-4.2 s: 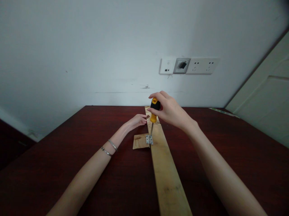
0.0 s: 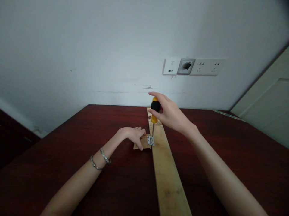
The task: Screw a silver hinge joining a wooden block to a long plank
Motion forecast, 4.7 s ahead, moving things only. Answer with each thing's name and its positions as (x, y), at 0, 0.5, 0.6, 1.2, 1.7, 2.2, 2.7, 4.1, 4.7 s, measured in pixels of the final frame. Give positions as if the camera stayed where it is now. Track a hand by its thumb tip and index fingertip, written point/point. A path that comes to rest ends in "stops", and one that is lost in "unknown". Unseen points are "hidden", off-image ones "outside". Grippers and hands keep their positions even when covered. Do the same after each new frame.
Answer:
right hand: (152, 110)/(148, 96) (153, 110)/(149, 97) (154, 111)/(149, 97) (151, 112)/(149, 98) (155, 110)/(149, 97) (157, 113)/(150, 98) (157, 113)/(151, 99) (154, 113)/(153, 102) (157, 112)/(153, 101)

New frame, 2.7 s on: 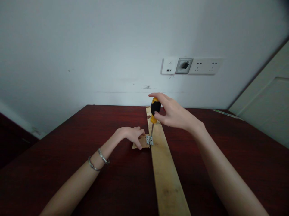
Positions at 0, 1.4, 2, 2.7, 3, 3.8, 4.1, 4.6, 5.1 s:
right hand: (155, 113)/(149, 98) (152, 113)/(151, 102) (155, 111)/(151, 101) (151, 110)/(153, 102) (155, 111)/(150, 100) (155, 110)/(152, 98) (153, 111)/(153, 102) (154, 111)/(151, 101) (156, 111)/(151, 100)

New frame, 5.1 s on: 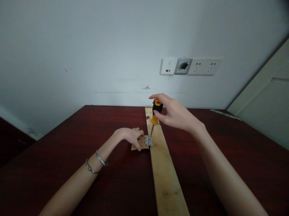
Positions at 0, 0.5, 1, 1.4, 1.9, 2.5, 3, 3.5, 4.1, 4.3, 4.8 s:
right hand: (155, 112)/(150, 101) (155, 113)/(152, 100) (150, 114)/(148, 102) (150, 112)/(146, 100) (149, 113)/(148, 100) (152, 109)/(149, 100) (152, 111)/(151, 99) (152, 112)/(149, 102) (151, 109)/(152, 103) (155, 110)/(150, 100) (153, 111)/(150, 101)

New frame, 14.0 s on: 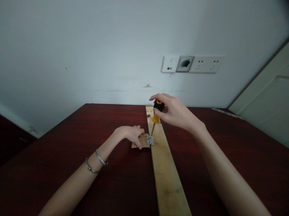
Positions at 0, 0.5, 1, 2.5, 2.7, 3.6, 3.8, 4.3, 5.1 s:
yellow and black screwdriver: (157, 115) (156, 115) (157, 115) (156, 114) (156, 114) (156, 113) (156, 113) (156, 113) (181, 98)
left hand: (143, 152)/(144, 135) (142, 151)/(144, 135) (142, 151)/(144, 135) (142, 152)/(144, 136) (141, 152)/(144, 136) (141, 149)/(144, 131) (147, 138)/(147, 125) (157, 116)/(159, 112) (152, 135)/(152, 133)
right hand: (156, 110)/(150, 102) (155, 110)/(152, 99) (153, 110)/(153, 101) (159, 108)/(150, 97) (161, 108)/(149, 97) (157, 109)/(152, 93) (158, 109)/(154, 92) (157, 108)/(154, 90) (178, 90)/(182, 78)

